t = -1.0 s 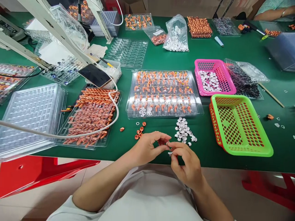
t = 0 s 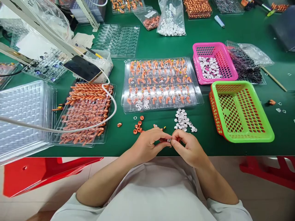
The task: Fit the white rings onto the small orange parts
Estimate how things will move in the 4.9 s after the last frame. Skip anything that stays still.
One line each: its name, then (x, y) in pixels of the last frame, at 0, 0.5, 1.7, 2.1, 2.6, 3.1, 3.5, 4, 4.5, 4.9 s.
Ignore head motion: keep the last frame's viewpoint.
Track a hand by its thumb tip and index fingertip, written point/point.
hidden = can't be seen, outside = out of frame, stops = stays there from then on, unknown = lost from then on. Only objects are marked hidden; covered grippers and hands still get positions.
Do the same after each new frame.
small orange part with wired components: (171, 143) (172, 147) (173, 141) (173, 143) (173, 144) (173, 146) (172, 143) (167, 148) (173, 155) (173, 156)
small white plastic ring: (169, 141) (170, 144) (170, 138) (169, 140) (172, 141) (170, 143) (169, 145) (167, 148) (171, 160) (173, 156)
left hand: (170, 143)/(172, 140) (172, 146)/(173, 144) (169, 140)/(169, 139) (169, 142)/(169, 140) (169, 142)/(172, 142) (170, 145)/(173, 144) (169, 143)/(173, 142) (165, 149)/(168, 145) (141, 120)/(141, 115) (143, 119)/(143, 119)
right hand: (172, 140)/(174, 145) (173, 144)/(175, 148) (174, 145)/(171, 141) (173, 146)/(171, 140) (175, 142)/(174, 145) (175, 143)/(174, 147) (174, 141)/(174, 146) (173, 150)/(166, 147) (175, 159)/(171, 162) (176, 157)/(173, 161)

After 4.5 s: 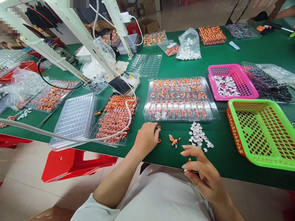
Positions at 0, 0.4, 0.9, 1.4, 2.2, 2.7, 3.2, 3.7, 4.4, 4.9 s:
small orange part with wired components: (188, 166) (188, 166) (197, 159) (191, 157) (190, 156) (189, 154) (188, 153) (187, 154) (186, 154) (184, 158)
small white plastic ring: (186, 170) (188, 166) (197, 159) (190, 157) (190, 155) hidden hidden hidden hidden hidden
round orange cap: hidden hidden hidden (186, 149) (184, 150) (186, 152) (185, 152) (185, 152) (185, 153) (183, 157)
left hand: (159, 129)/(159, 125) (159, 128)/(159, 128) (174, 138)/(174, 138) (188, 146)/(191, 144) (185, 152)/(189, 148) (188, 155)/(195, 151) (187, 155)/(193, 151) (187, 155)/(189, 153) (186, 156)/(189, 153) (186, 159)/(189, 156)
right hand: (190, 170)/(186, 172) (191, 169)/(188, 171) (198, 161)/(196, 162) (194, 161)/(190, 157) (193, 157)/(189, 155) (193, 153)/(192, 156) (192, 153)/(192, 157) (191, 153)/(191, 158) (189, 154)/(190, 159) (189, 155)/(191, 160)

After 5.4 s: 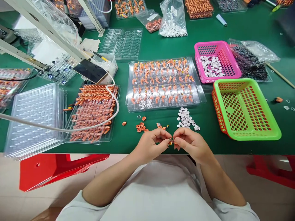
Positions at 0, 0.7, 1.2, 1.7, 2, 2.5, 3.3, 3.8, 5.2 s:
small orange part with wired components: (172, 142) (173, 142) (172, 143) (172, 141) (172, 142) (171, 150) (173, 147) (173, 143) (177, 140)
round orange cap: (170, 139) hidden hidden (171, 140) (171, 141) (170, 147) (172, 142) (173, 140) hidden
left hand: (169, 141)/(171, 140) (169, 141)/(173, 142) (170, 142)/(173, 143) (172, 143)/(175, 139) (171, 143)/(176, 139) (170, 151)/(175, 144) (173, 147)/(176, 141) (173, 140)/(174, 138) (176, 140)/(175, 139)
right hand: (174, 139)/(174, 140) (175, 139)/(175, 139) (176, 142)/(175, 143) (177, 141)/(174, 143) (177, 142)/(174, 145) (175, 148)/(172, 151) (176, 145)/(173, 147) (176, 142)/(172, 139) (178, 142)/(177, 139)

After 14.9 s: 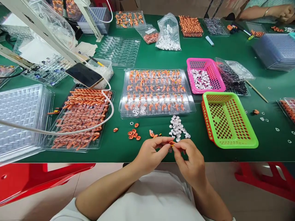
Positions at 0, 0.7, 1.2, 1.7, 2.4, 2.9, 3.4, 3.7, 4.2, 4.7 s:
small orange part with wired components: (171, 145) (171, 147) (168, 149) (166, 150) (167, 147) (167, 142) (169, 146) (169, 146) (168, 141) (168, 138)
round orange cap: (171, 143) (170, 144) hidden hidden hidden (167, 140) (167, 140) (168, 140) (168, 140) (168, 138)
left hand: (171, 145)/(175, 140) (169, 147)/(175, 142) (168, 147)/(173, 144) (164, 147)/(170, 144) (164, 145)/(169, 142) (165, 138)/(169, 136) (166, 142)/(174, 140) (165, 143)/(174, 140) (164, 140)/(170, 136) (165, 141)/(170, 135)
right hand: (177, 149)/(174, 148) (175, 147)/(172, 147) (171, 146)/(170, 148) (169, 147)/(169, 149) (168, 144)/(170, 148) (173, 147)/(171, 146) (170, 148)/(167, 146) (169, 146)/(167, 145) (169, 145)/(169, 140) (170, 145)/(169, 139)

